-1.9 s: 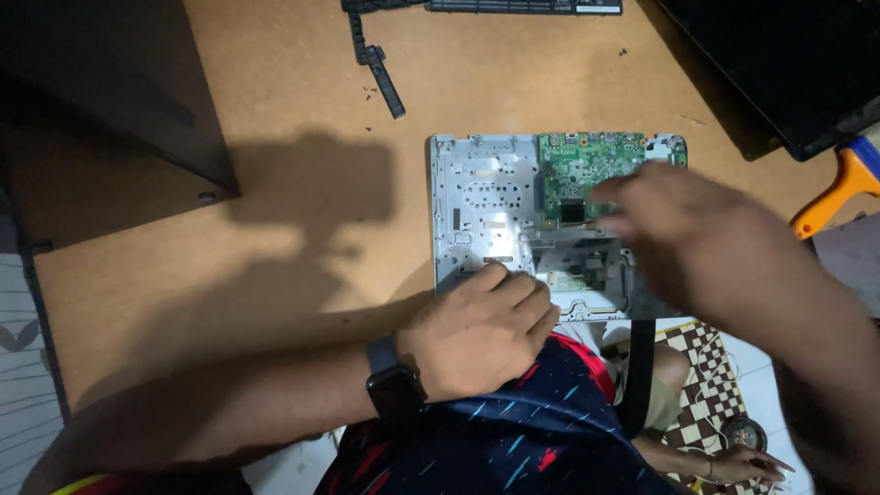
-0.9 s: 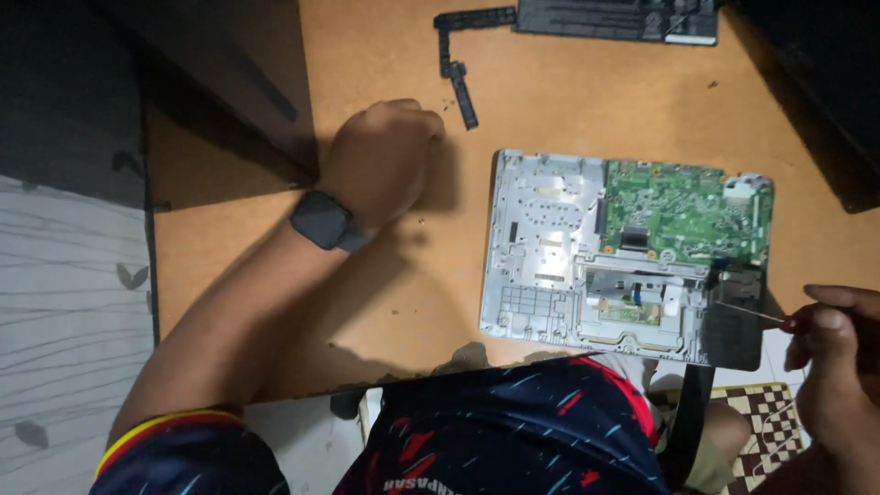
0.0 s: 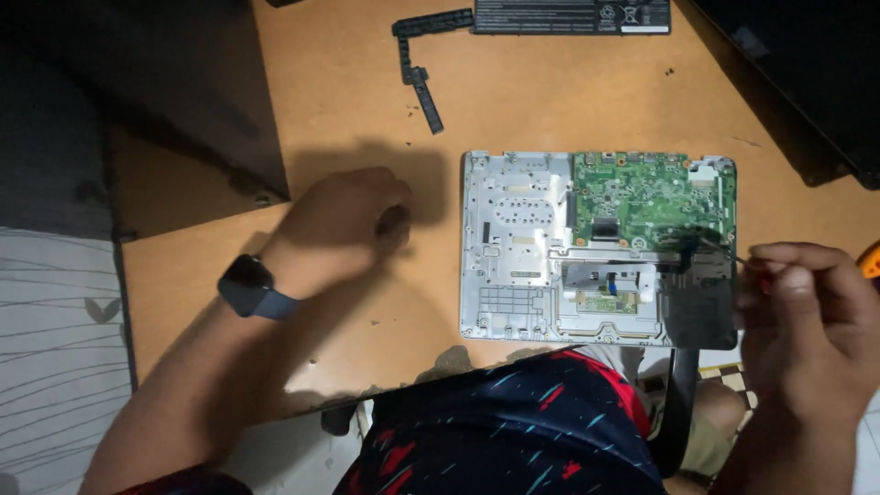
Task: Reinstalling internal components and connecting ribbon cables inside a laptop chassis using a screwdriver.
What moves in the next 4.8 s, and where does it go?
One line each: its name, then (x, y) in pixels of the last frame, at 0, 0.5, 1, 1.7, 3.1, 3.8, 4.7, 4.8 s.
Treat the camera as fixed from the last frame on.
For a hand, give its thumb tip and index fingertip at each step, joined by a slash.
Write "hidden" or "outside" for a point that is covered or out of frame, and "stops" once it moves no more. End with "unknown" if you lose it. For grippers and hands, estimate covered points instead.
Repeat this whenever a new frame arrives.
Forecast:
red-handled screwdriver: (760, 271) (685, 331) (673, 299) (681, 327) (692, 338) (694, 365) (663, 353) (660, 350)
left hand: (394, 214)/(396, 229) (592, 300)/(597, 282) (580, 260)/(600, 257) (596, 272)/(610, 274) (598, 297)/(610, 288) (577, 282)/(593, 281) (597, 343)/(615, 337) (599, 329)/(609, 343)
right hand: (791, 267)/(767, 256) (688, 339)/(683, 316) (679, 301)/(685, 289) (673, 325)/(713, 332) (698, 343)/(715, 337) (681, 368)/(689, 362) (626, 363)/(650, 348) (624, 361)/(653, 349)

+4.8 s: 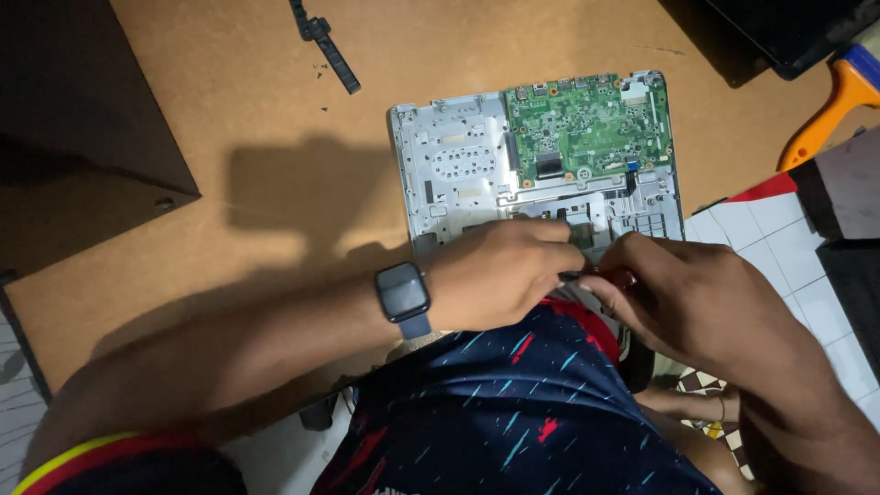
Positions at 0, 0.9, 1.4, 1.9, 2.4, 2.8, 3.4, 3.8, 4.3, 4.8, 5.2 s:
red-handled screwdriver: (619, 278) (618, 276) (615, 269) (647, 262) (673, 264) (669, 268) (677, 269) (726, 260) (722, 258) (670, 284) (633, 298)
left hand: (557, 269)/(569, 281) (557, 262)/(570, 278) (551, 253)/(542, 263) (538, 239)/(535, 235) (505, 210)/(514, 190) (433, 147)/(430, 144) (432, 148)/(427, 144) stops
right hand: (586, 296)/(612, 278) (600, 295)/(631, 286) (601, 285)/(622, 278) (634, 263)/(639, 250) (664, 257)/(668, 254) (663, 259)/(667, 256) (677, 258)/(681, 257) (733, 246)/(737, 243) (735, 245)/(738, 240) (671, 275)/(685, 272) (640, 302)/(658, 291)

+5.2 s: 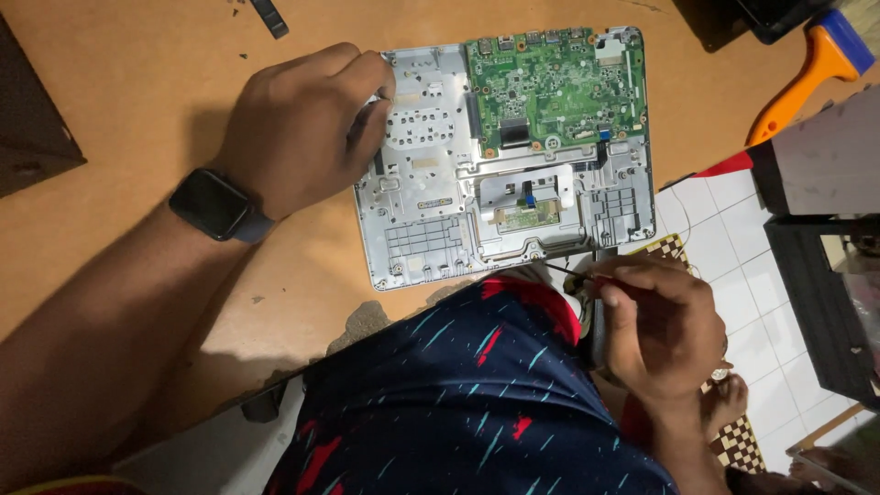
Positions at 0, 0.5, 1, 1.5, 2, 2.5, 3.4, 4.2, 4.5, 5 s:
red-handled screwdriver: (605, 283) (602, 291) (601, 291) (600, 293) (576, 284) (568, 277) (592, 279) (576, 275) (585, 274) (590, 267)
right hand: (612, 287)/(631, 276) (587, 291)/(608, 283) (584, 292)/(609, 282) (585, 290)/(602, 286) (585, 297)/(590, 293) (582, 291)/(574, 277) (583, 276)/(582, 262) (573, 279)/(571, 264) (576, 277)/(577, 261) (579, 268)/(579, 251)

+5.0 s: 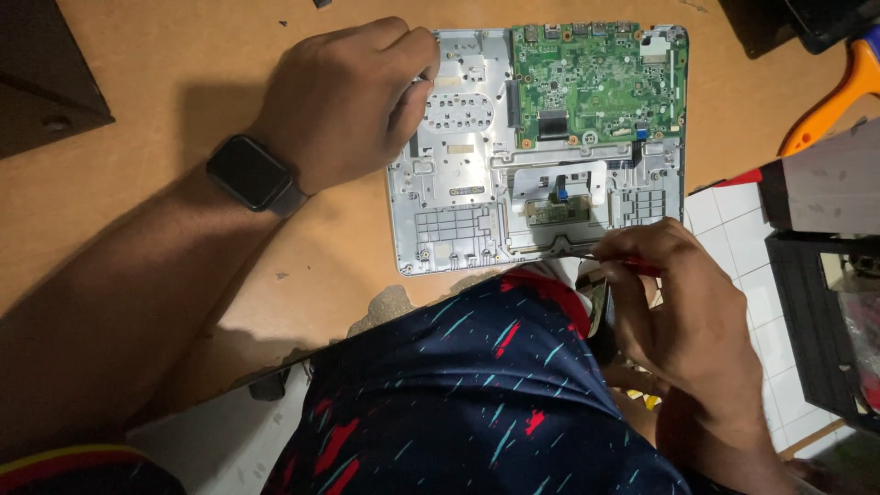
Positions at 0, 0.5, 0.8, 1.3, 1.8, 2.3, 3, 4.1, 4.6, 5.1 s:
red-handled screwdriver: (627, 263) (642, 266) (654, 265) (633, 257) (610, 251) hidden hidden hidden hidden hidden
left hand: (416, 80)/(416, 73) (430, 94)/(417, 97) (505, 221)/(516, 192) (534, 243)/(529, 252) (491, 258)/(496, 258) (509, 259)/(519, 264) (533, 249)/(525, 272) (560, 269)/(591, 238) (556, 258)/(533, 258) (512, 255)/(525, 253)
right hand: (614, 263)/(618, 246) (625, 268)/(615, 251) (637, 261)/(622, 252) (624, 266)/(632, 230) (618, 255)/(633, 265) (598, 262)/(612, 244) (599, 259)/(604, 239) (583, 299)/(594, 271) (585, 281)/(599, 277) (600, 272)/(604, 273)

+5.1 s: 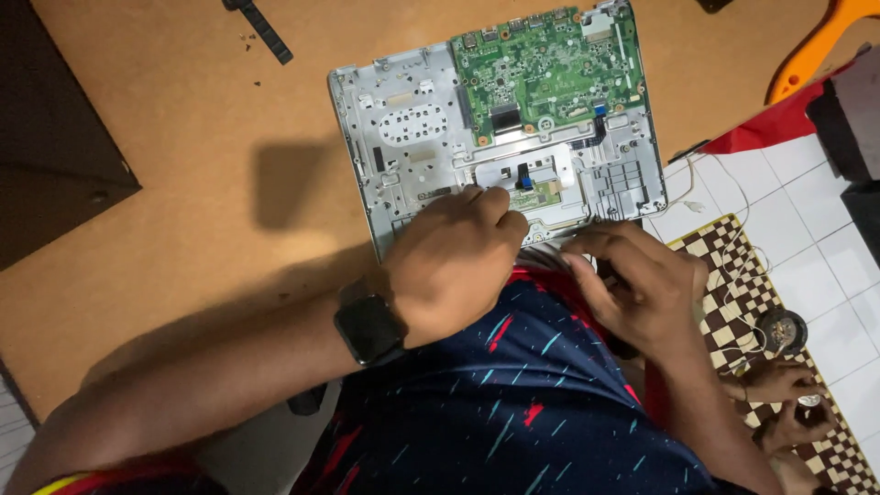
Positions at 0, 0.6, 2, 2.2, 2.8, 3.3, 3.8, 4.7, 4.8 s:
red-handled screwdriver: hidden hidden hidden hidden hidden (673, 269) (617, 239) (595, 239) (591, 241)
left hand: (483, 249)/(497, 245) (491, 235)/(503, 237) (494, 234)/(505, 234) stops
right hand: (565, 252)/(571, 253) (547, 250)/(560, 246) (536, 247)/(551, 244) (540, 246)/(562, 245) (544, 250)/(546, 244) (689, 282)/(698, 238) (625, 247)/(634, 232) (560, 252)/(579, 229) (556, 258)/(574, 232)

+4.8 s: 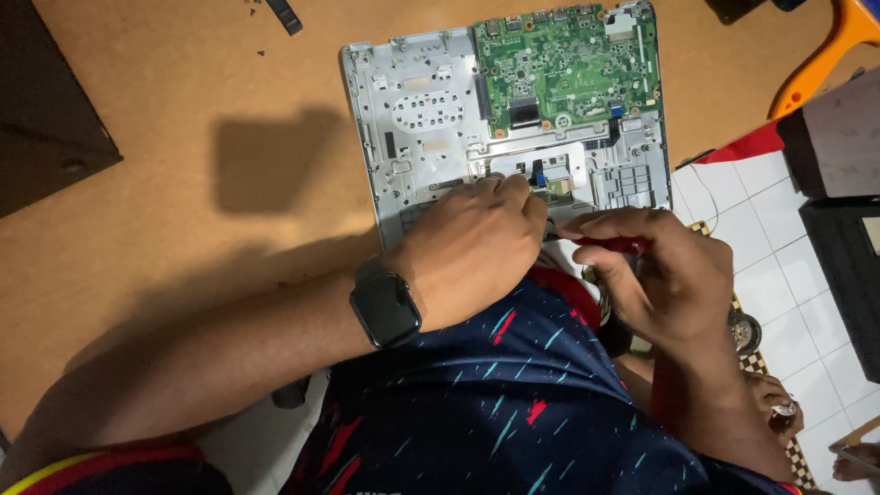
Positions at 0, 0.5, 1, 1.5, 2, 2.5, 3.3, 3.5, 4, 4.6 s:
red-handled screwdriver: (612, 243) (613, 246) (612, 247) (611, 228) (601, 228) (592, 228) (591, 236) (585, 238) hidden hidden
left hand: (508, 226)/(520, 226) (509, 227)/(521, 225) (506, 226)/(518, 229) (511, 228)/(515, 233) (504, 237)/(499, 255) (505, 231)/(515, 222) stops
right hand: (575, 258)/(595, 233) (576, 260)/(596, 237) (571, 263)/(597, 237) (558, 251)/(579, 206) (561, 246)/(575, 238) (557, 245)/(619, 234) (571, 253)/(596, 234) (603, 247)/(594, 235) (579, 236)/(633, 231) (634, 246)/(621, 259)

